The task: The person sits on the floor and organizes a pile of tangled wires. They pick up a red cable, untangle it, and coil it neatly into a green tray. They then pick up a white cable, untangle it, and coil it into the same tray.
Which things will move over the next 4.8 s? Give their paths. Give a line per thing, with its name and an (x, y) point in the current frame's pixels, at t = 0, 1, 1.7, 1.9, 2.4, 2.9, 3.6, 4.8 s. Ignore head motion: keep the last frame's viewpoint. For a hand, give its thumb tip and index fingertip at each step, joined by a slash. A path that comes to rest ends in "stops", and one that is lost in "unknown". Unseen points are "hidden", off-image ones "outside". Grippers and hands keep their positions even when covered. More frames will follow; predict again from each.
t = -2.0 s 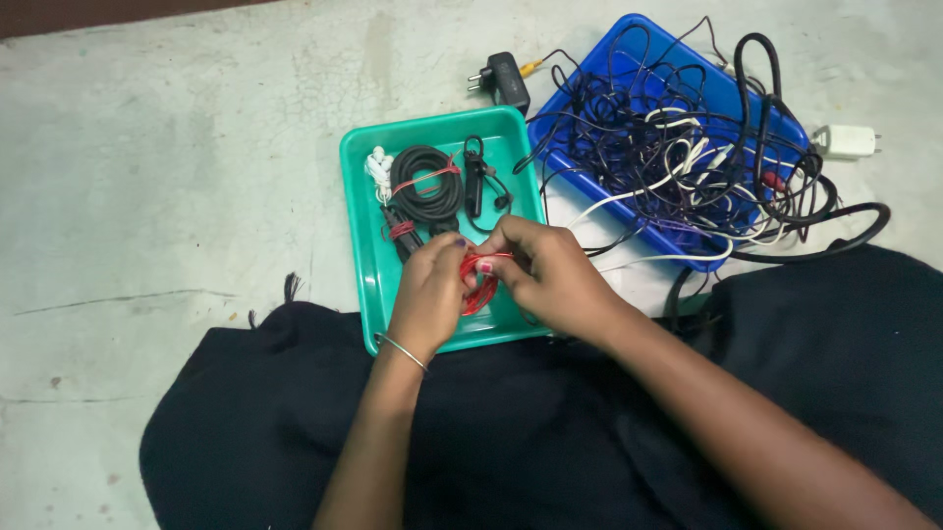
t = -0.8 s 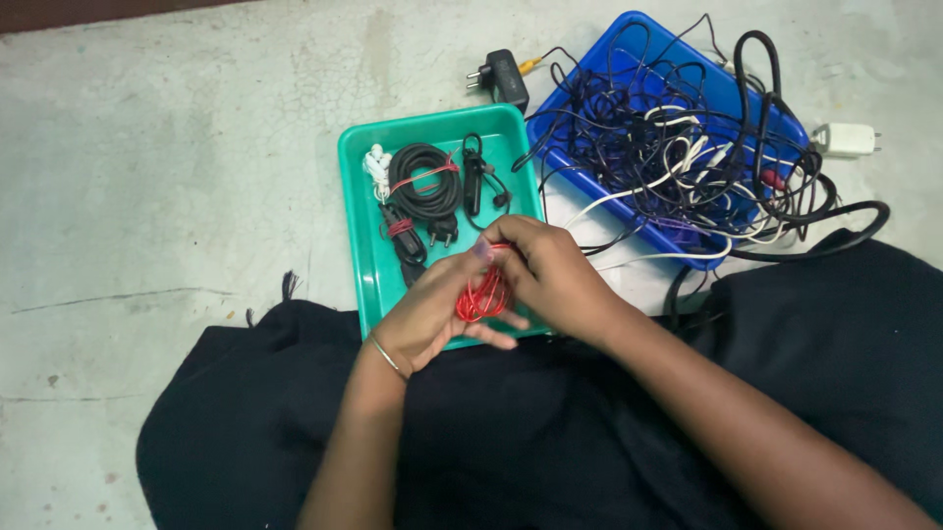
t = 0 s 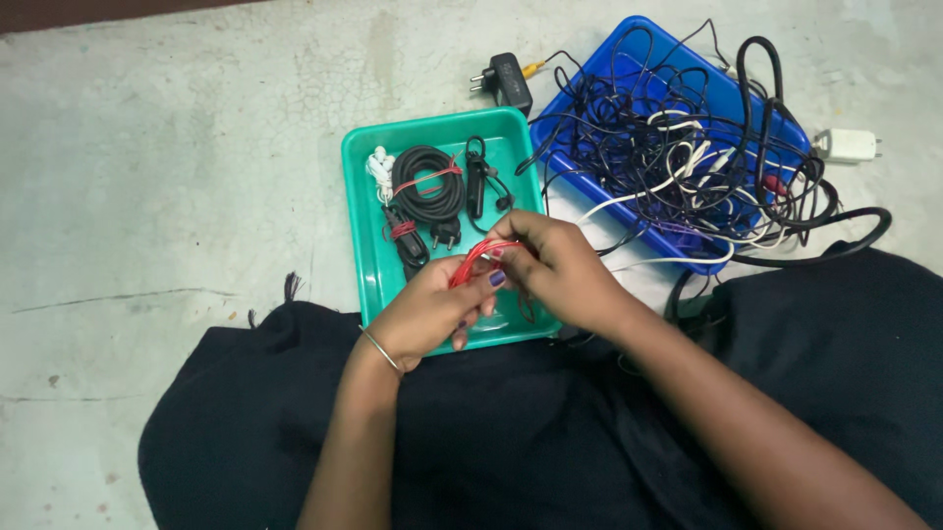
red cable: (476, 265) (471, 268) (442, 251) (450, 253) (477, 280) (486, 284) (512, 284) (500, 235)
left hand: (496, 280)/(497, 290) (480, 268)/(498, 292) (445, 245)/(452, 256) (456, 247)/(459, 258) (486, 276)/(487, 276) (483, 272)/(506, 270) (505, 300)/(498, 222) (493, 271)/(481, 200)
right hand: (501, 251)/(491, 252) (507, 249)/(496, 249) (472, 306)/(479, 296) (481, 311)/(483, 297) (493, 269)/(489, 261) (488, 255)/(486, 252) (512, 250)/(506, 250) (496, 245)/(512, 279)

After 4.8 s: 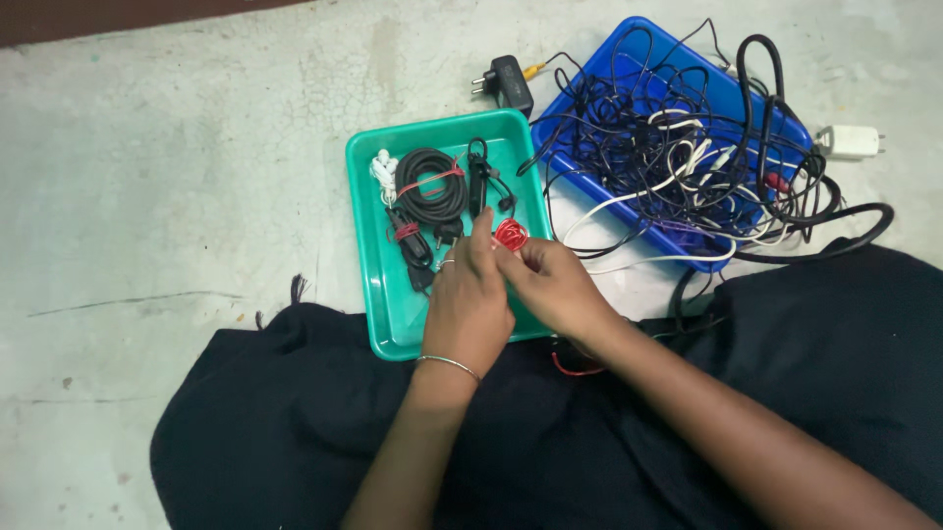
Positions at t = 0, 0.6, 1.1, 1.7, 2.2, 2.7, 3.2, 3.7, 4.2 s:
red cable: (501, 243) (507, 246) (506, 254) (504, 243) (499, 241) (502, 240) (488, 248) (486, 246) (479, 248)
left hand: (494, 278)/(482, 209) (495, 272)/(481, 206) (485, 270)/(497, 264) (490, 261)/(486, 252) (480, 263)/(472, 239) (494, 259)/(486, 255) (456, 234)/(479, 276) (488, 263)/(491, 266) (471, 242)/(484, 259)
right hand: (498, 252)/(514, 286) (501, 242)/(516, 297) (503, 261)/(516, 291) (503, 240)/(505, 274) (517, 223)/(517, 281) (523, 232)/(523, 269) (501, 244)/(504, 270) (507, 244)/(513, 275) (489, 273)/(498, 291)

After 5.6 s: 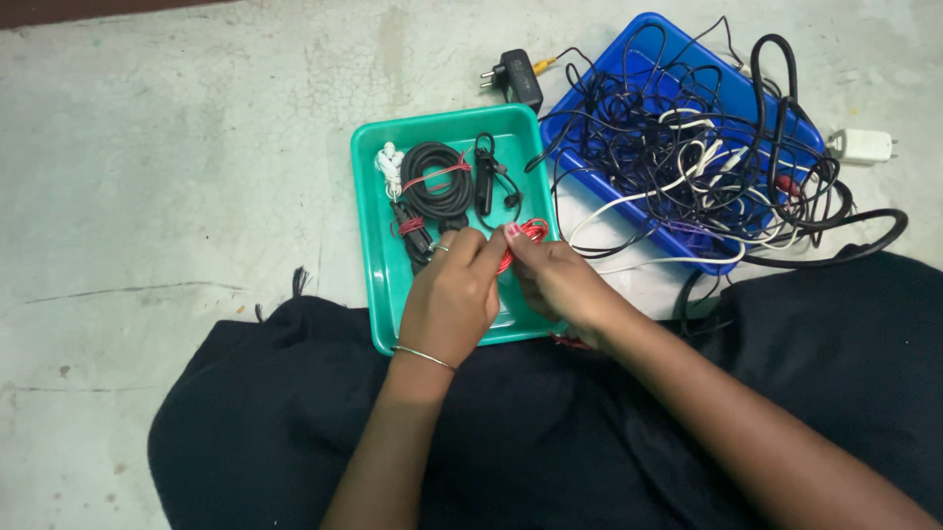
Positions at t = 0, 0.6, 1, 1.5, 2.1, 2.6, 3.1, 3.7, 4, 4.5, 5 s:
red cable: (514, 244) (511, 234) (504, 240) (502, 226) (513, 233) (508, 249) (501, 236) (510, 246) (512, 247) (512, 238) (500, 233)
left hand: (491, 270)/(503, 230) (454, 236)/(472, 231) (483, 237)/(507, 258) (491, 238)/(497, 226) (497, 259)/(510, 216) (478, 256)/(493, 254) (497, 251)/(487, 234) (494, 273)/(502, 252) (441, 222)/(475, 237) (486, 244)/(503, 261) (489, 244)/(485, 225)
right hand: (512, 226)/(536, 277) (514, 232)/(515, 271) (504, 246)/(509, 254) (506, 233)/(515, 276) (528, 210)/(542, 263) (500, 268)/(510, 266) (514, 233)/(530, 279) (515, 235)/(539, 279) (508, 251)/(530, 294) (511, 254)/(509, 266) (520, 243)/(533, 271)

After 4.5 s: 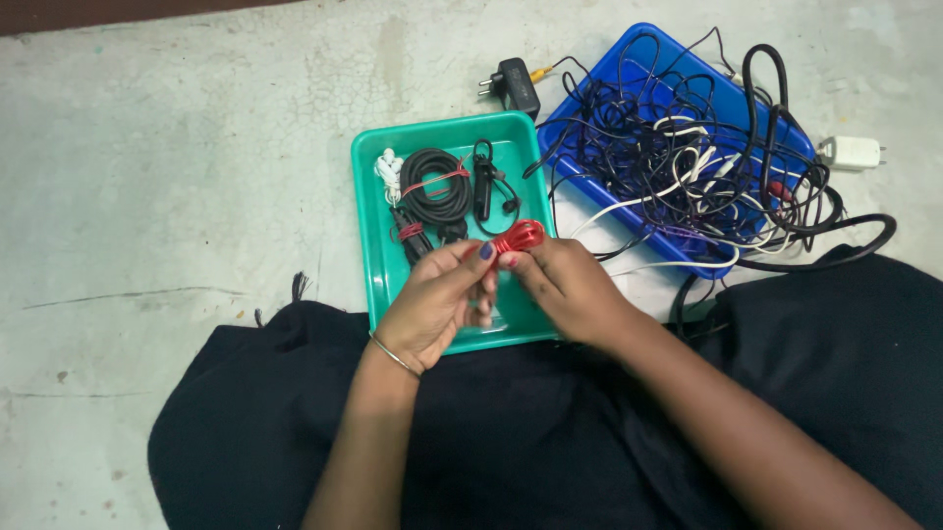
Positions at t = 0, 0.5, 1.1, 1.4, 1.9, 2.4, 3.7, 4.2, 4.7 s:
red cable: (510, 243) (499, 237) (516, 243) (500, 249) (503, 220) (526, 230) (506, 233) (499, 240) (492, 274)
left hand: (485, 249)/(502, 266) (488, 249)/(483, 230) (462, 237)/(494, 234) (473, 240)/(492, 282) (491, 237)/(485, 220) (498, 266)/(509, 214) (493, 249)/(492, 223) (504, 245)/(513, 230) (498, 245)/(519, 235)
right hand: (509, 259)/(508, 271) (518, 248)/(530, 276) (521, 237)/(518, 264) (505, 248)/(504, 279) (514, 232)/(523, 276) (538, 213)/(543, 261) (526, 225)/(515, 243) (520, 233)/(515, 256) (512, 261)/(508, 255)

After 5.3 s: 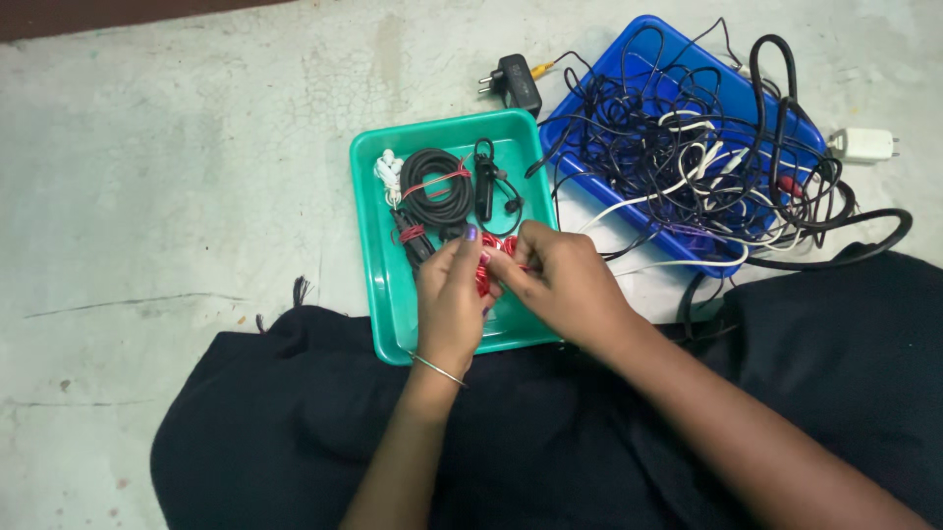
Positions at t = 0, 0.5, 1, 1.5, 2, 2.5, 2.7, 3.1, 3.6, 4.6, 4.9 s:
red cable: (491, 261) (480, 255) (463, 256) (470, 249) (500, 229) (500, 235) (502, 237) (502, 234) (534, 267) (517, 251) (544, 253)
left hand: (468, 228)/(500, 257) (475, 236)/(491, 253) (455, 233)/(472, 228) (460, 230)/(485, 206) (505, 238)/(500, 203) (510, 250)/(473, 189) (510, 252)/(488, 198) (507, 254)/(501, 203) (529, 260)/(535, 231) (508, 235)/(527, 224) (546, 251)/(555, 229)
right hand: (490, 261)/(524, 271) (503, 270)/(508, 274) (488, 301)/(513, 300) (506, 255)/(517, 229) (522, 233)/(521, 236) (517, 246)/(525, 247) (525, 246)/(529, 249) (521, 238)/(524, 235) (515, 227)/(514, 220) (537, 212)/(529, 232) (553, 188)/(545, 203)

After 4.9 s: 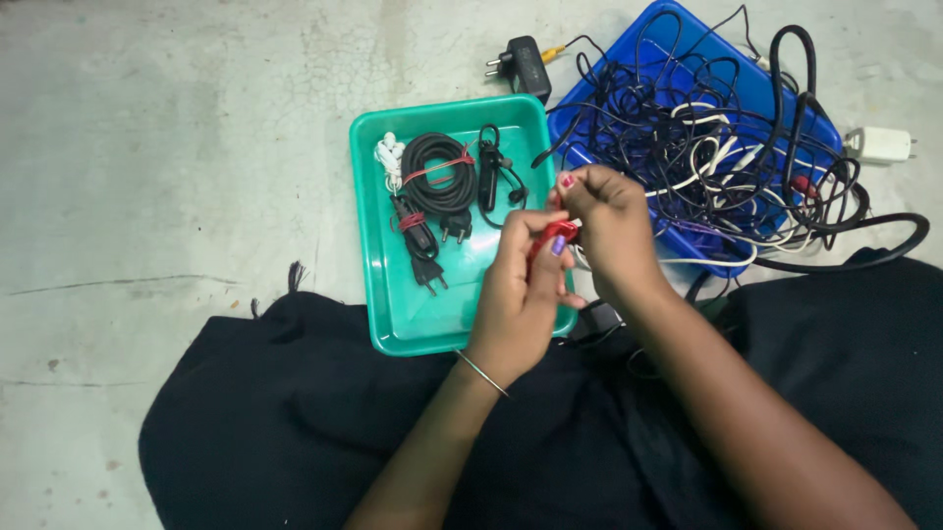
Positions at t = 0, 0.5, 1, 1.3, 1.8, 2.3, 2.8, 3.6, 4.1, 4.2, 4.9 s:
red cable: (554, 244) (561, 260) (518, 247) (503, 246) (487, 241) (481, 243) (492, 251) (474, 244) (485, 243) (485, 243) (478, 252)
left hand: (558, 243)/(567, 220) (559, 257)/(570, 236) (512, 240)/(511, 224) (493, 237)/(502, 230) (495, 236)/(498, 220) (491, 234)/(497, 213) (509, 248)/(508, 213) (487, 240)/(486, 215) (489, 238)/(495, 216) (489, 239)/(495, 216) (483, 246)/(478, 235)
right hand: (565, 178)/(556, 194) (576, 161)/(564, 184) (557, 181)/(560, 192) (531, 218)/(529, 214) (523, 236)/(521, 224) (519, 240)/(527, 226) (523, 228)/(545, 220) (532, 233)/(513, 214) (520, 223)/(520, 200) (519, 223)/(524, 207) (525, 254)/(510, 241)

